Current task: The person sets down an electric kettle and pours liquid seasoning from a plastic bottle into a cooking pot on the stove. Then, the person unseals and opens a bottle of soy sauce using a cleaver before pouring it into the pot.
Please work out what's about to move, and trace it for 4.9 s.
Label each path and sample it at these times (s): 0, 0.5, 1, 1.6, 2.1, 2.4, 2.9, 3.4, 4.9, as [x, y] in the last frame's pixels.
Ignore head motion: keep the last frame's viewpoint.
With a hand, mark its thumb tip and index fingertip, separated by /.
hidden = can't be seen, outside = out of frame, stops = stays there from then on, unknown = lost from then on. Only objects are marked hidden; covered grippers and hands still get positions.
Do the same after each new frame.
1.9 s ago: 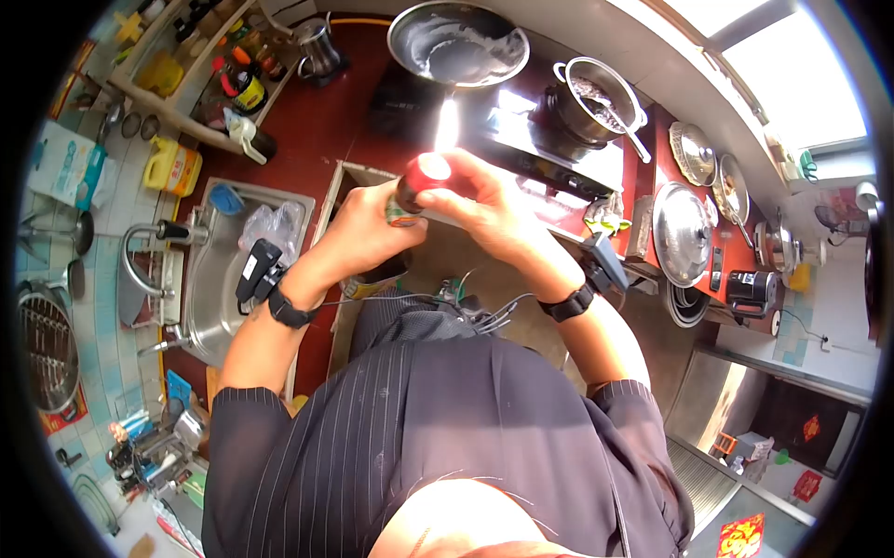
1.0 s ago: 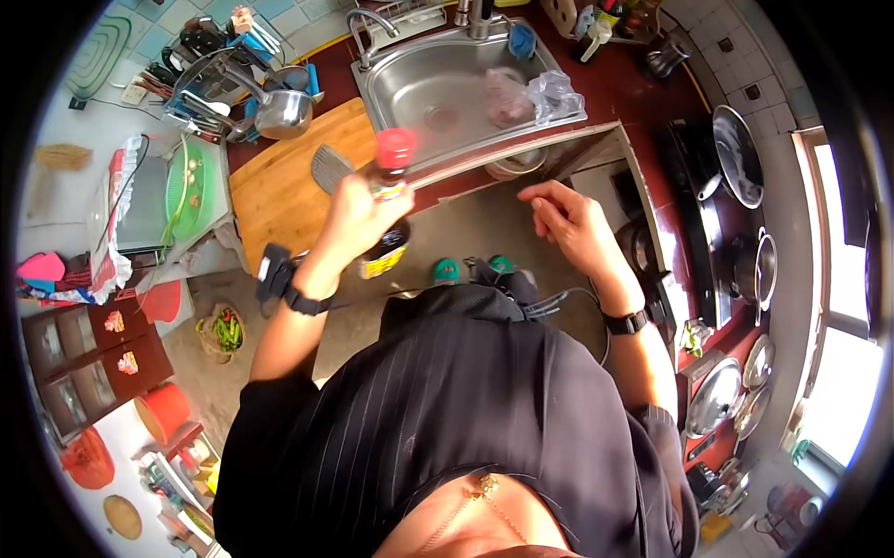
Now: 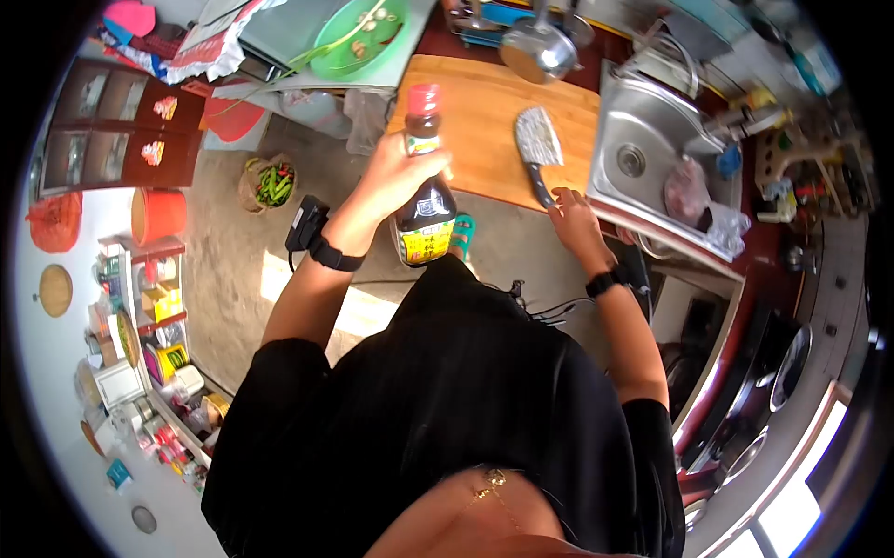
soy sauce bottle with red cap and yellow label: [423, 188] [373, 94] [414, 139] [395, 275] [377, 280] [408, 196] [395, 181] [387, 184] [364, 145]
steel cleaver with black handle: [538, 148] [552, 134] [439, 70] [446, 156] [412, 187] outside outside outside [523, 133]
left hand: [446, 159]/[446, 161] [395, 71]/[399, 72] [395, 27]/[484, 19] [418, 84]/[529, 92] [423, 124]/[504, 118] [476, 172]/[473, 171] [463, 148]/[458, 159] [454, 145]/[449, 156] [405, 105]/[398, 107]
right hand: [552, 207]/[556, 192] [544, 164]/[556, 154] [548, 108]/[517, 36] [569, 196]/[549, 120] [546, 184]/[492, 118] [662, 62]/[664, 46] [543, 78]/[538, 98] [526, 52]/[516, 73] [530, 164]/[534, 140]

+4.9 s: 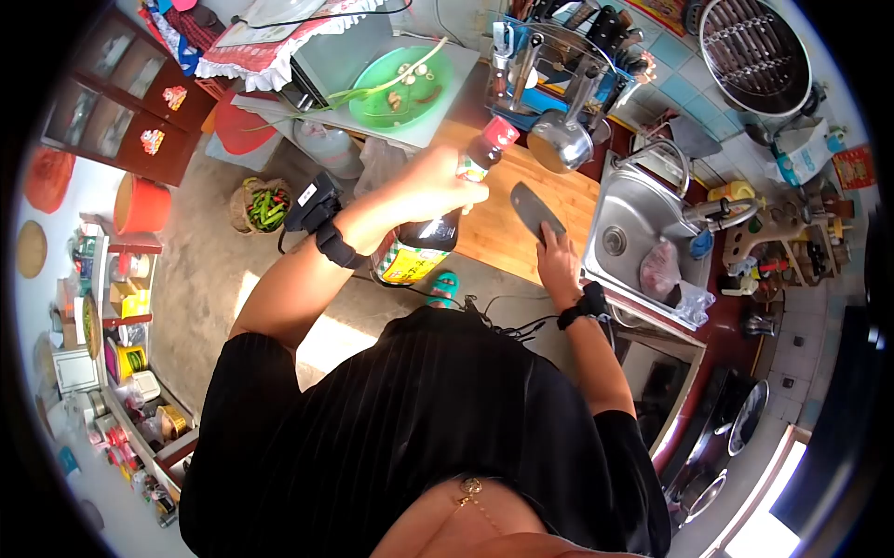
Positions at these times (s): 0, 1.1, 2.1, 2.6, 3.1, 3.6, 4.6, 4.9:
soy sauce bottle with red cap and yellow label: [436, 216] [425, 207] [477, 221] [501, 226] [517, 214] [517, 207] [543, 223] [553, 227]
steel cleaver with black handle: [538, 216] [536, 241] stops
left hand: [478, 191]/[472, 191] [465, 186]/[453, 178] [518, 229]/[511, 224] [539, 240]/[542, 222] [556, 226]/[554, 204] [547, 243]/[554, 213] [580, 233]/[576, 231] [593, 232]/[593, 229]
right hand: [539, 243]/[546, 223] [495, 148]/[494, 135] [604, 152]/[593, 153] [678, 180]/[673, 172] [608, 232]/[621, 209] [597, 257]/[611, 231] [626, 201]/[625, 187] [631, 204]/[637, 200]

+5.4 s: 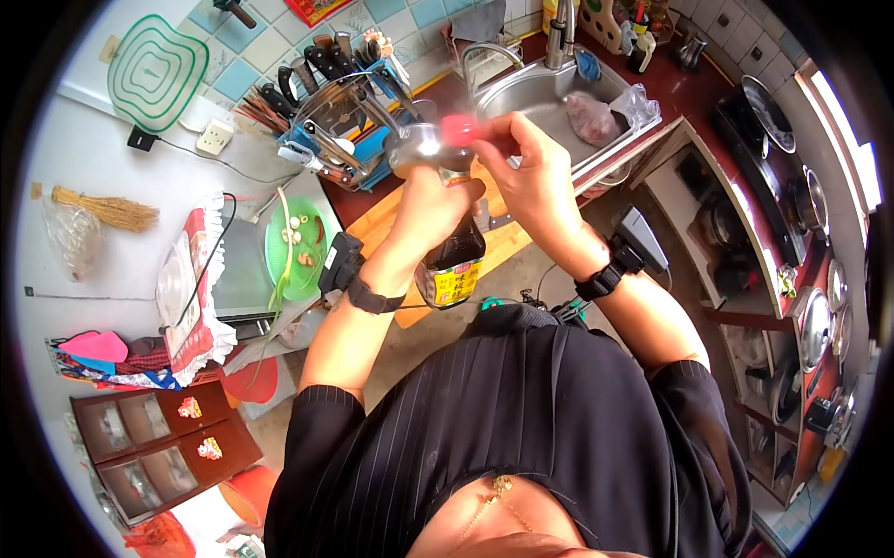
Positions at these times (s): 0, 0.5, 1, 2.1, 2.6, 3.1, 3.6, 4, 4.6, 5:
soy sauce bottle with red cap and yellow label: [453, 226] [456, 228] [459, 226] [452, 220] [445, 228] [445, 234] [442, 238] [442, 225] [439, 211] [443, 210]
left hand: [478, 189]/[475, 163] [486, 186]/[475, 168] [486, 180]/[475, 182] [482, 184]/[477, 186] [480, 198]/[476, 207] [478, 206]/[475, 214] [478, 213]/[476, 216] [474, 186]/[473, 182] [477, 202]/[462, 184] [481, 202]/[466, 186]
right hand: [480, 146]/[486, 130] [495, 148]/[499, 135] [486, 156]/[493, 144] [486, 145]/[481, 126] [485, 158]/[482, 138] [485, 154]/[485, 140] [485, 154]/[490, 143] [485, 146]/[477, 157] [496, 158]/[497, 181] [501, 164]/[498, 182]

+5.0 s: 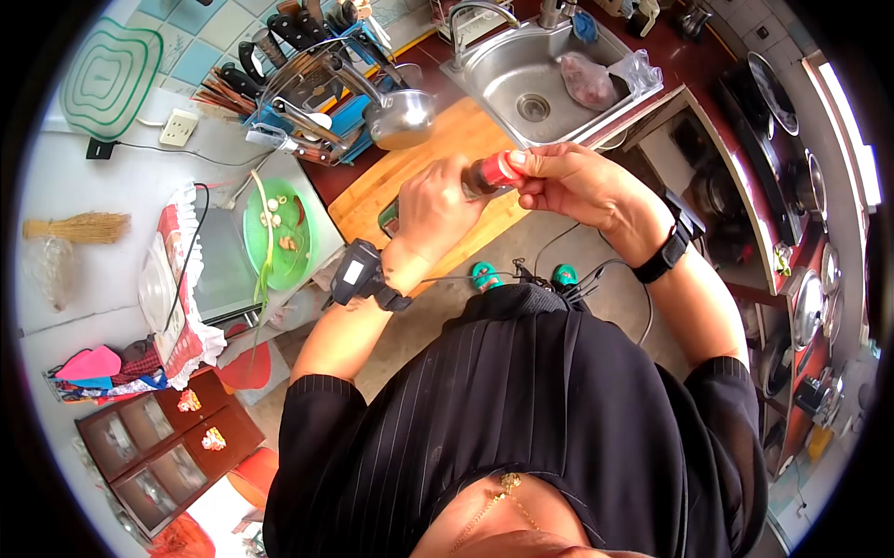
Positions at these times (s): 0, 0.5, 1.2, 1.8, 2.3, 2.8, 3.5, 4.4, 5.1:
soy sauce bottle with red cap and yellow label: [440, 199] [456, 199] [481, 228] [486, 224] [486, 225] [493, 227] [485, 234] [485, 238] [472, 231]
left hand: [483, 188]/[467, 172] [495, 188]/[479, 173] [515, 191]/[515, 198] [524, 193]/[517, 196] [520, 194]/[521, 201] [531, 196]/[526, 206] [523, 205]/[515, 204] [529, 217]/[522, 226] [517, 215]/[511, 215]
right hand: [513, 151]/[507, 171] [530, 149]/[520, 158] [535, 144]/[544, 132] [553, 133]/[561, 122] [538, 144]/[546, 138] [547, 128]/[557, 124] [540, 146]/[552, 134] [605, 64]/[621, 63] [528, 128]/[530, 125]

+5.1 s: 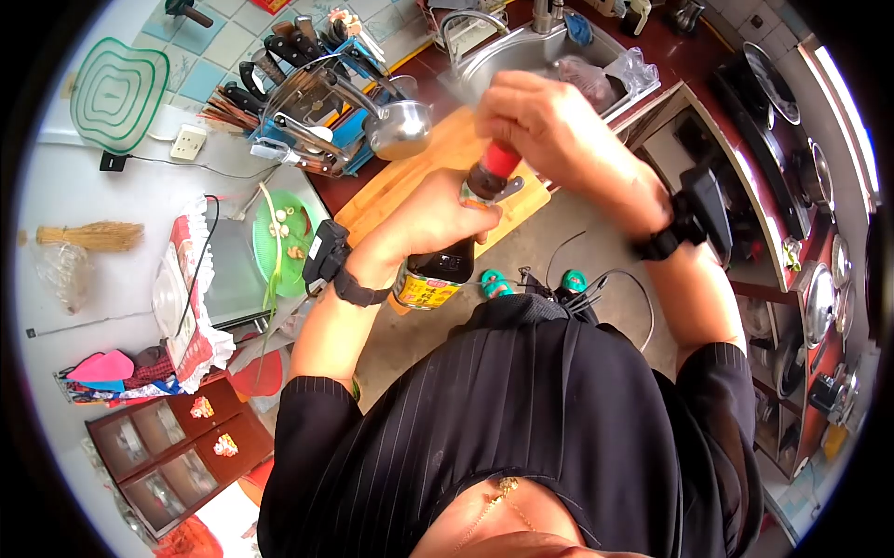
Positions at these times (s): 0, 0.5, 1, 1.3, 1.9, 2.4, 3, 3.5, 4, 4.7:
soy sauce bottle with red cap and yellow label: [454, 233] [438, 219] [439, 224] [442, 216] [460, 193] [544, 154] [625, 92] [628, 82] [640, 85] [637, 84]
left hand: [496, 216]/[492, 216] [472, 198]/[466, 186] [478, 207]/[468, 205] [484, 203]/[479, 197] [486, 185]/[481, 165] [571, 161]/[559, 143] [645, 97]/[629, 81] [647, 87]/[633, 71] [652, 77]/[643, 75] [638, 81]/[637, 77]
right hand: [490, 129]/[494, 126] [504, 120]/[488, 125] [479, 149]/[486, 140] [482, 106]/[482, 143] [515, 120]/[507, 132] [609, 97]/[611, 122] [659, 67]/[681, 65] [664, 50]/[677, 54] [707, 62]/[719, 69] [639, 127]/[631, 122]

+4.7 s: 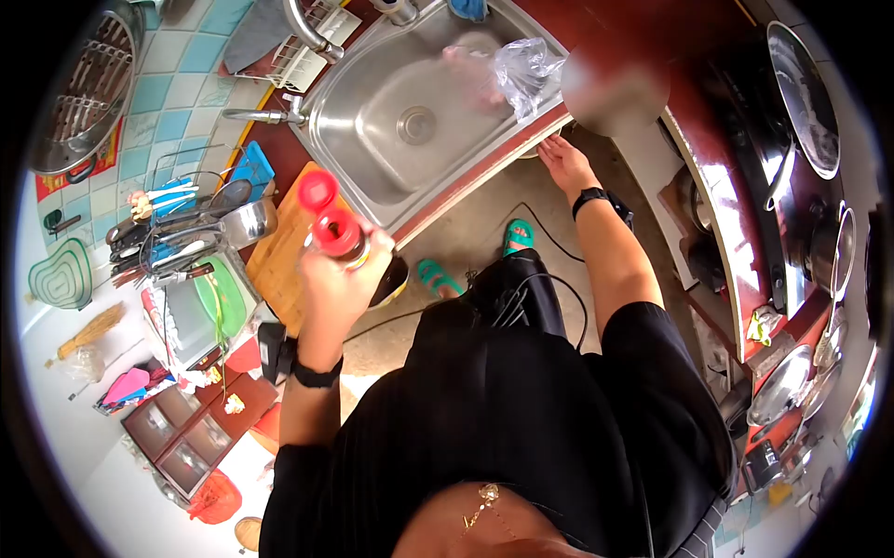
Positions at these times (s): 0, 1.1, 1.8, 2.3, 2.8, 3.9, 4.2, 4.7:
soy sauce bottle with red cap and yellow label: [360, 258] hidden [867, 223] [865, 220] [863, 231] [852, 288] [853, 280] [859, 294]
right hand: [553, 144]/[548, 132] [687, 371]/[683, 371] [676, 391]/[672, 388] [669, 379]/[665, 377] [672, 384]/[668, 381] [857, 301]/[854, 275] [858, 301]/[852, 273] [859, 313]/[857, 283]

